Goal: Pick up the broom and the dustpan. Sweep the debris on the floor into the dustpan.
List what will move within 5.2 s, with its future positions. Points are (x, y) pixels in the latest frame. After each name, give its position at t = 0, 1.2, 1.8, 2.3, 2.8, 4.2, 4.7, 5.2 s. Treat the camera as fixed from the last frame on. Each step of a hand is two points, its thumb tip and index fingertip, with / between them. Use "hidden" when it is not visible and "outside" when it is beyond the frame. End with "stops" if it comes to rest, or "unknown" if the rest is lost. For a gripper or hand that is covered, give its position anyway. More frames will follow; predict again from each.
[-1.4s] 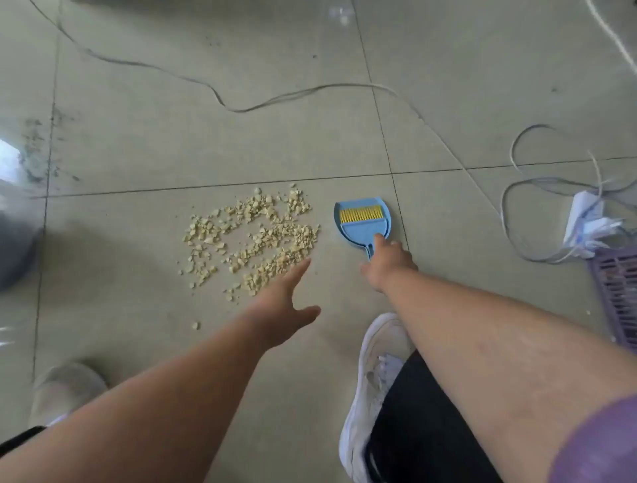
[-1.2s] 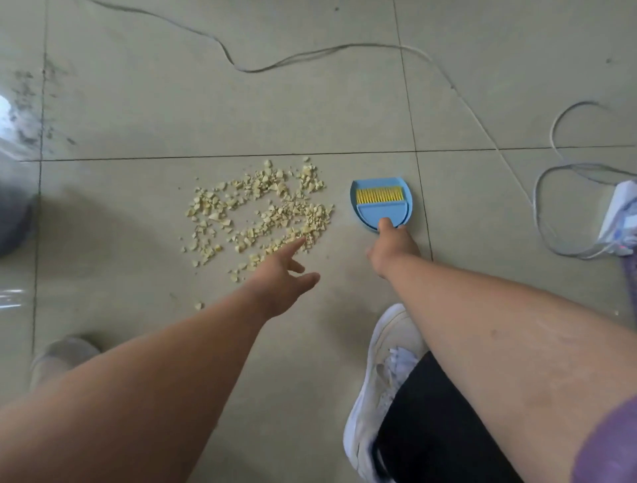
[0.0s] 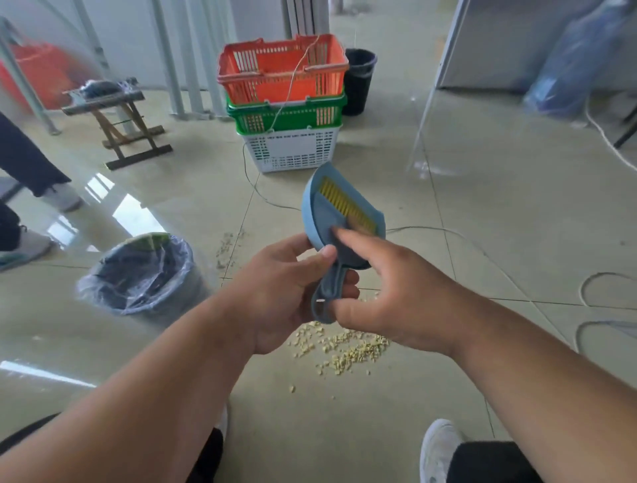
small blue dustpan: (328, 219) (261, 271) (239, 393) (226, 421) (215, 431) (191, 414) (206, 408) (248, 415)
blue hand brush with yellow bristles: (346, 214) (327, 255) (318, 391) outside (308, 392) (235, 463) (307, 397) (334, 388)
left hand: (329, 252)/(348, 247) (239, 300)/(246, 298) (203, 400)/(202, 407) (190, 427)/(191, 434) (187, 433)/(178, 441) (165, 419)/(158, 428) (173, 419)/(171, 429) (217, 426)/(216, 434)
right hand: (323, 309)/(334, 217) (354, 266)/(348, 263) (327, 394)/(342, 394) outside (310, 386)/(323, 379) (246, 455)/(256, 450) (316, 392)/(335, 391) (340, 382)/(347, 376)

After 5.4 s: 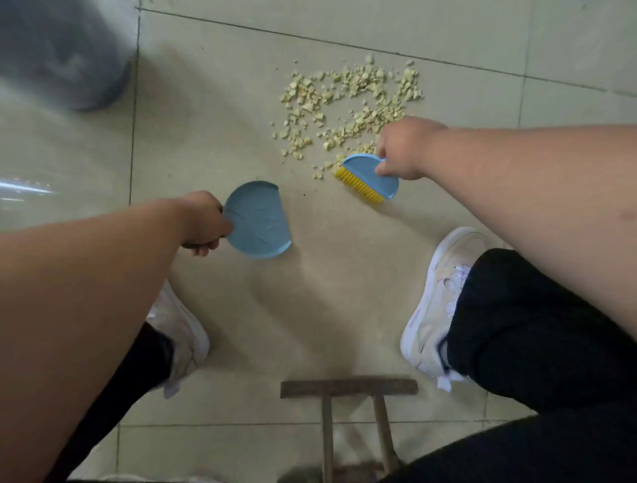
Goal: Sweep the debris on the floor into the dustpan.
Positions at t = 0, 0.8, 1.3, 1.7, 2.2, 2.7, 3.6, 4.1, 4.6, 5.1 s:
small blue dustpan: (256, 220) (369, 209) (323, 202) (352, 208) (328, 190) (300, 127) (292, 155) (269, 170) (228, 141) (222, 150)
blue hand brush with yellow bristles: (366, 178) (453, 155) (474, 150) (464, 115) (419, 106) (433, 46) (396, 126) (415, 117) (390, 33) (353, 35)
pale yellow debris flakes: (348, 112) (348, 112) (348, 112) (348, 112) (348, 112) (348, 112) (352, 119) (341, 134) stops
left hand: (218, 228)/(215, 239) (337, 222)/(338, 229) (294, 214)/(291, 225) (322, 216)/(319, 226) (299, 199)/(295, 211) (274, 145)/(268, 157) (264, 170)/(263, 181) (244, 184)/(239, 197) (208, 157)/(204, 171) (198, 165)/(192, 179)
right hand: (381, 173)/(398, 168) (474, 147)/(498, 153) (496, 143)/(508, 153) (487, 107)/(503, 111) (440, 111)/(448, 113) (451, 60)/(455, 65) (410, 132)/(415, 132) (427, 126)/(422, 128) (414, 45)/(407, 42) (384, 54)/(366, 39)

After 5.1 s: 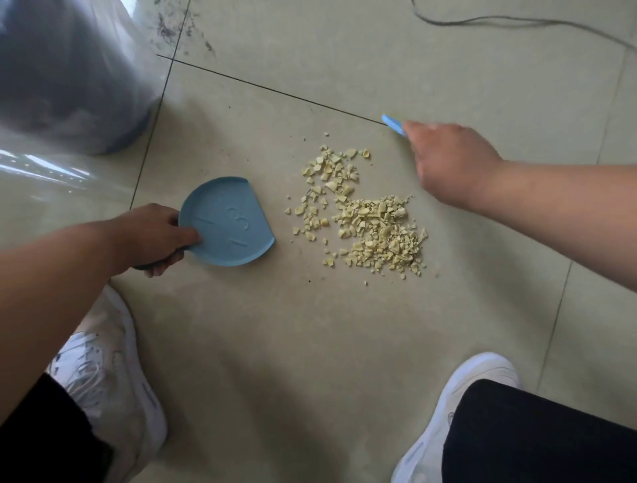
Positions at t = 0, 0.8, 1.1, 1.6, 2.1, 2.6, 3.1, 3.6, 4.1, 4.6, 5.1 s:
small blue dustpan: (225, 222) (193, 238) (189, 241) (174, 255) (172, 254) (214, 263) (218, 259) (248, 255) (257, 258) (270, 260) (263, 256)
blue hand brush with yellow bristles: (394, 125) (294, 106) (289, 208) (199, 137) (296, 211) (330, 230) (300, 235) (378, 274) (401, 260) (422, 243) (380, 130)
pale yellow debris flakes: (360, 219) (360, 219) (360, 219) (360, 219) (358, 251) (367, 265) (377, 217) (377, 217) (380, 218) (380, 225) (381, 230)
left hand: (194, 236)/(183, 252) (157, 254)/(151, 267) (153, 257)/(149, 268) (136, 273)/(134, 283) (137, 271)/(139, 279) (174, 275)/(173, 285) (183, 274)/(174, 286) (215, 264)/(206, 277) (226, 266)/(215, 280) (239, 266)/(227, 279) (228, 264)/(218, 276)
right hand: (427, 152)/(409, 132) (329, 124)/(309, 109) (321, 223)/(307, 223) (221, 153)/(206, 146) (333, 211)/(319, 221) (378, 236)/(349, 247) (317, 221)/(308, 220) (401, 260)/(392, 260) (411, 239)/(404, 241) (423, 225)/(415, 227) (404, 146)/(395, 139)

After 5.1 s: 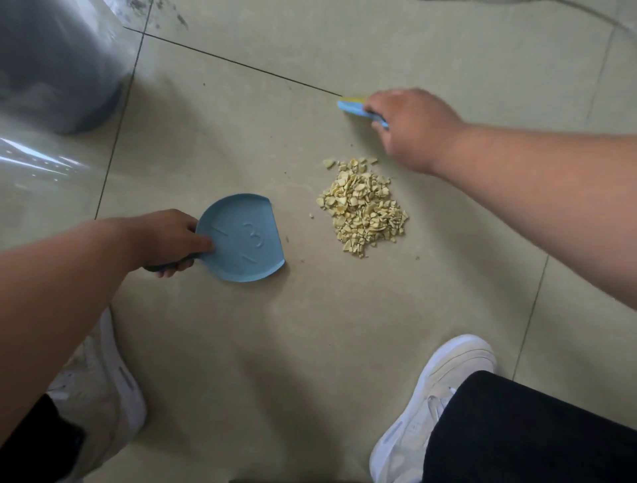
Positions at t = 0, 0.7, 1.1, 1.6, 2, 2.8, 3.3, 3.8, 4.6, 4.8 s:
small blue dustpan: (240, 238) (232, 230) (233, 231) (257, 229) (276, 213) (276, 206) (268, 210) (268, 214) (270, 221) (270, 223)
blue hand brush with yellow bristles: (356, 108) (347, 145) (351, 126) (332, 183) (362, 176) (368, 177) (358, 171) (294, 220) (292, 229) (299, 218)
pale yellow debris flakes: (361, 207) (361, 207) (361, 207) (347, 226) (348, 220) (333, 224) (329, 225) (365, 229) (360, 243) (285, 242)
left hand: (204, 246)/(193, 259) (197, 241)/(189, 254) (199, 242)/(190, 255) (222, 239)/(212, 251) (240, 216)/(229, 228) (240, 207)/(229, 214) (230, 206)/(214, 216) (239, 217)/(224, 227) stops
right hand: (381, 124)/(372, 117) (380, 162)/(368, 158) (386, 147)/(371, 132) (370, 203)/(352, 197) (381, 211)/(375, 198) (379, 214)/(372, 192) (378, 212)/(369, 187) (304, 260)/(297, 245) (299, 274)/(289, 251) (316, 265)/(303, 237)

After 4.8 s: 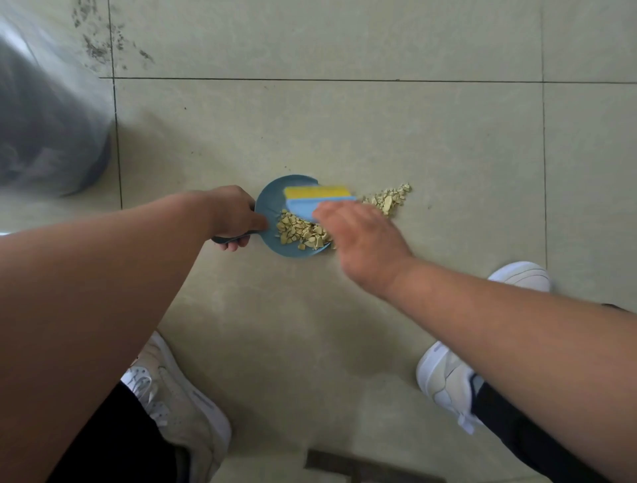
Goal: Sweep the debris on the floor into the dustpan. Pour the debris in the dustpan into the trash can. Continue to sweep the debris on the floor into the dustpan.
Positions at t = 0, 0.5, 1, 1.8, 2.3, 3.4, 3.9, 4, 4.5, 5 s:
small blue dustpan: (288, 216) (293, 219) (283, 203) outside outside outside (266, 227) (262, 227) (248, 243) (245, 238)
blue hand brush with yellow bristles: (317, 200) (349, 198) (319, 167) hidden outside (191, 12) (315, 240) (309, 246) (319, 263) (348, 223)
pale yellow debris flakes: (307, 229) (317, 230) (309, 211) outside outside (356, 209) stops
left hand: (260, 223)/(250, 236) (260, 226)/(253, 237) (254, 214)/(238, 226) outside outside outside (228, 231)/(214, 246) (225, 231)/(210, 244) (209, 240)/(192, 255) (202, 240)/(191, 253)
right hand: (345, 238)/(324, 216) (368, 238)/(350, 218) (347, 171)/(327, 165) unknown

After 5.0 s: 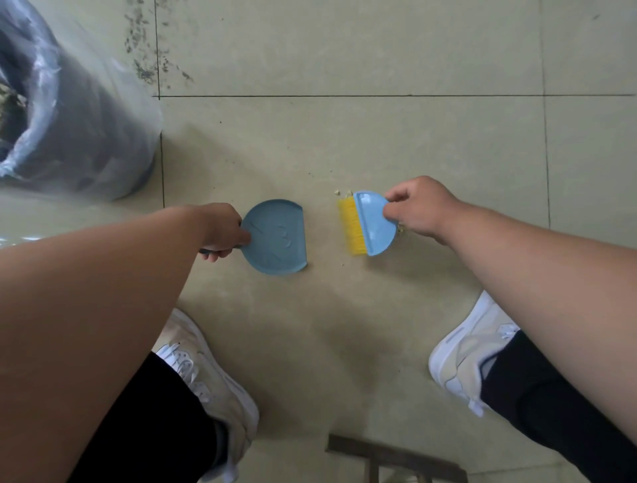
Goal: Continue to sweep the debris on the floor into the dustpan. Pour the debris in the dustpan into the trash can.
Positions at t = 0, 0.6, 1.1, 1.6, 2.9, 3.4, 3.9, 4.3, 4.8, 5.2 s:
small blue dustpan: (274, 237) (280, 227) (312, 213) (327, 212) (326, 189) outside outside outside outside outside
blue hand brush with yellow bristles: (367, 223) (371, 206) (453, 172) (343, 223) (396, 173) hidden outside outside outside outside
pale yellow debris flakes: (400, 227) (380, 235) (383, 216) (396, 223) (349, 198) (170, 24) outside outside stops
left hand: (237, 238)/(228, 250) (244, 230)/(235, 242) (278, 213)/(280, 208) (298, 220)/(295, 214) (297, 207)/(292, 192) outside outside outside outside outside
right hand: (388, 211)/(383, 212) (391, 211)/(390, 209) (480, 185)/(472, 183) (368, 250)/(358, 249) (432, 168)/(424, 98) unknown

